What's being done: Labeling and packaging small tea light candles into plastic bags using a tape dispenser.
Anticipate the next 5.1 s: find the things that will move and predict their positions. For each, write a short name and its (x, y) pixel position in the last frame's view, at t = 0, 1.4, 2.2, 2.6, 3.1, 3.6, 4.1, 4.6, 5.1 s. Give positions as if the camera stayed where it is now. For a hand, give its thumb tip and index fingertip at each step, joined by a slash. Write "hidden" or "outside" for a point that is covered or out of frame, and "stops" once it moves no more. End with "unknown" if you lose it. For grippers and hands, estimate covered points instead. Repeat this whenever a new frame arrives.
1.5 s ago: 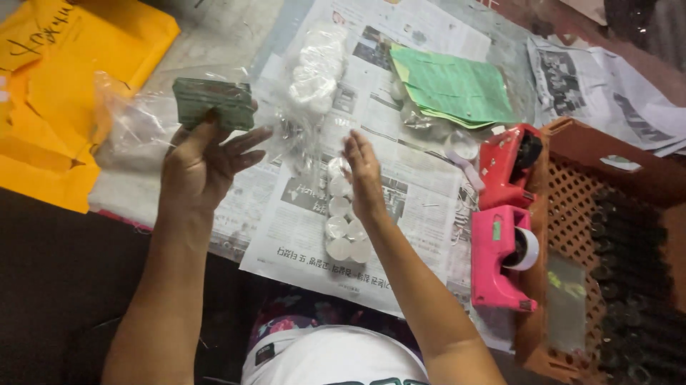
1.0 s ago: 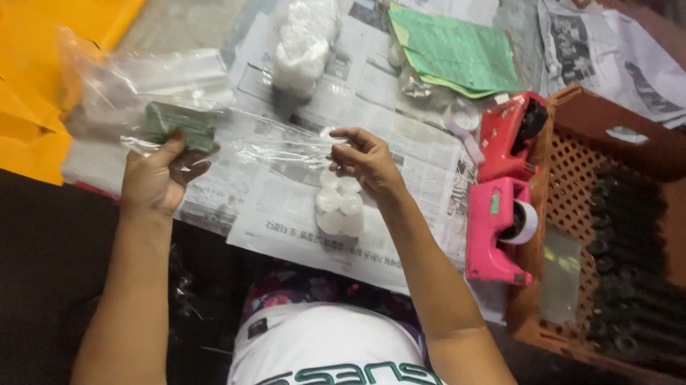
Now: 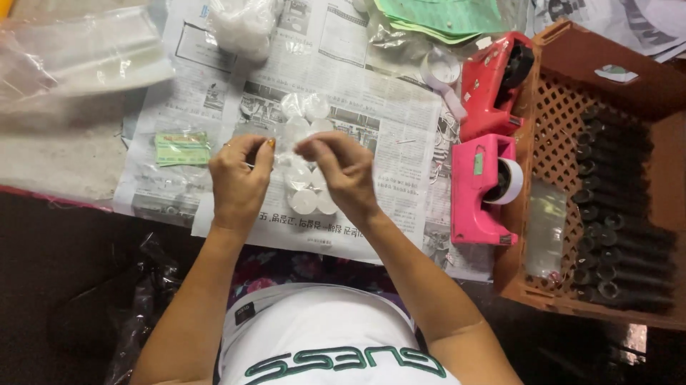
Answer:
clear plastic bag with green labels: (198, 149) (283, 95) (359, 138) (309, 136) (220, 139) (191, 140) (190, 129) stops
single green paper label: hidden hidden hidden hidden hidden (262, 131) (244, 141) (268, 122) (306, 113)
small stack of green paper labels: hidden hidden hidden hidden hidden (263, 131) (246, 142) (267, 126) (223, 140)
left hand: (271, 143)/(273, 149) outside (319, 92)/(324, 84) (299, 138)/(296, 135) (212, 139)/(207, 138) (178, 136)/(171, 133) (228, 151)/(223, 137) (241, 141)/(236, 146) (226, 142)/(179, 112)
right hand: (308, 146)/(303, 139) (367, 186)/(360, 128) (389, 178)/(392, 130) (348, 158)/(353, 147) (259, 138)/(271, 135) (273, 131)/(274, 120) (259, 140)/(262, 130) (288, 118)/(283, 112) (325, 111)/(326, 110)

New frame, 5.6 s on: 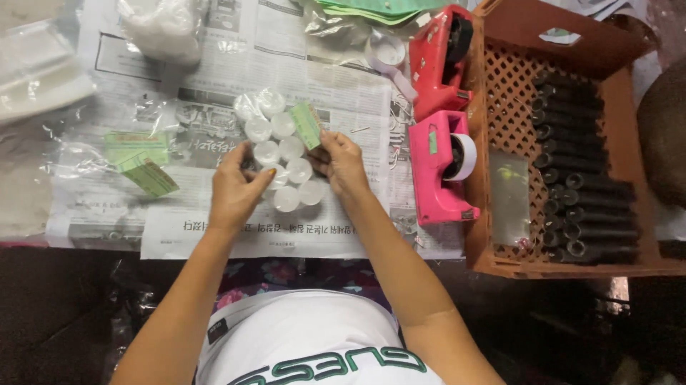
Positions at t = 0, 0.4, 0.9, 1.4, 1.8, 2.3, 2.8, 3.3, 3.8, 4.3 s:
bagged pack of white tea light candles: (281, 151) (307, 147) (312, 150) (312, 141) (316, 140) (344, 129) (317, 141) (318, 140) (325, 146) (332, 149)
single green paper label: (307, 125) (321, 129) (327, 138) (267, 147) (267, 147) (267, 147) (267, 147) (268, 153) (318, 137) (326, 136)
left hand: (276, 171)/(252, 146) (303, 151)/(290, 122) (324, 145)/(314, 116) (268, 163)/(259, 131) (247, 167)/(241, 131) (280, 161)/(275, 128) (248, 162)/(239, 132) (265, 161)/(250, 147) (323, 142)/(306, 118) (330, 151)/(326, 125)
right hand: (320, 132)/(320, 140) (335, 134)/(336, 142) (329, 155)/(337, 146) (317, 160)/(337, 137) (310, 191)/(340, 140) (365, 170)/(368, 138) (302, 197)/(321, 152) (331, 175)/(340, 147) (329, 190)/(343, 164) (401, 207)/(415, 183)

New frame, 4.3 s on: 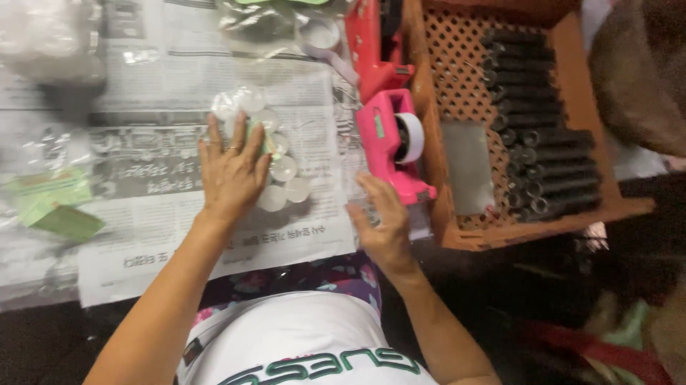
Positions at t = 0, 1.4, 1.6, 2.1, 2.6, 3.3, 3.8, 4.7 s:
strip of clear tape: hidden (429, 164) (431, 213) (387, 238) (359, 225) (322, 162) (272, 133) (272, 141)
left hand: (270, 154)/(261, 126) (203, 172)/(169, 135) (198, 172)/(168, 138) (219, 185)/(199, 148) (346, 227)/(325, 189) (305, 159)/(298, 156) (261, 111)/(249, 110) (259, 122)/(250, 117)
right hand: (349, 204)/(357, 178) (438, 171)/(451, 151) (439, 225)/(456, 206) (387, 244)/(397, 236) (373, 228)/(374, 201) (337, 191)/(343, 145) (286, 151)/(299, 132) (284, 157)/(293, 139)

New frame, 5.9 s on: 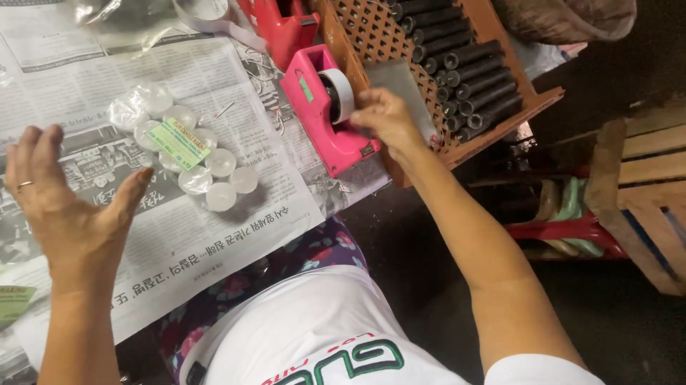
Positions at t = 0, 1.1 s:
left hand: (147, 169)/(59, 129) (345, 175)/(324, 114)
right hand: (356, 122)/(359, 101) (376, 176)/(385, 161)

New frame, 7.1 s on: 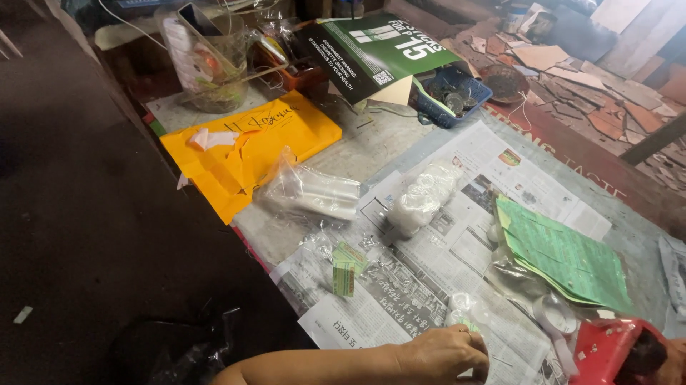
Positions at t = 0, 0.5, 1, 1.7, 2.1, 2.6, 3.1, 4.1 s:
strip of clear tape: hidden hidden hidden outside (489, 375) (475, 349) (464, 345) (468, 346)
left hand: outside/(479, 384) outside (466, 374)/(466, 371) (509, 372)/(504, 367) (490, 359)/(486, 354) (478, 324)/(471, 322) (463, 319)/(460, 318) (457, 316)/(456, 313)

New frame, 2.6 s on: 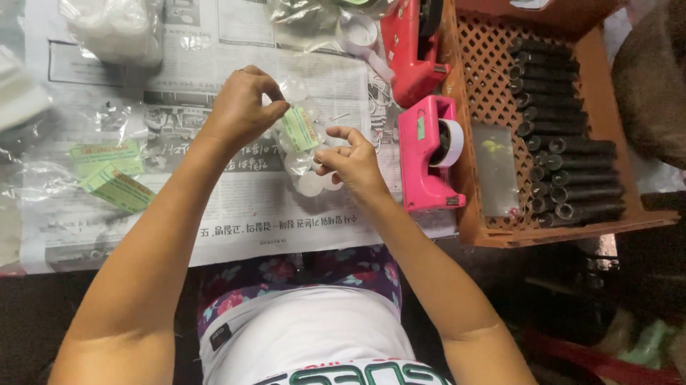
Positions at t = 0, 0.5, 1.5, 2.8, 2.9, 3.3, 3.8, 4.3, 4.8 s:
left hand: (290, 103)/(284, 107) (281, 107)/(278, 108) (275, 109)/(271, 107) (249, 202)/(241, 178) (244, 199)/(238, 178) (255, 227)/(236, 189) (259, 217)/(234, 189) (266, 215)/(281, 194) (324, 153)/(306, 117)
right hand: (317, 153)/(327, 136) (309, 154)/(319, 130) (318, 155)/(321, 131) outside (40, 228)/outside (221, 163)/(166, 122) (329, 197)/(307, 172) (354, 211)/(342, 184) (355, 189)/(349, 172)

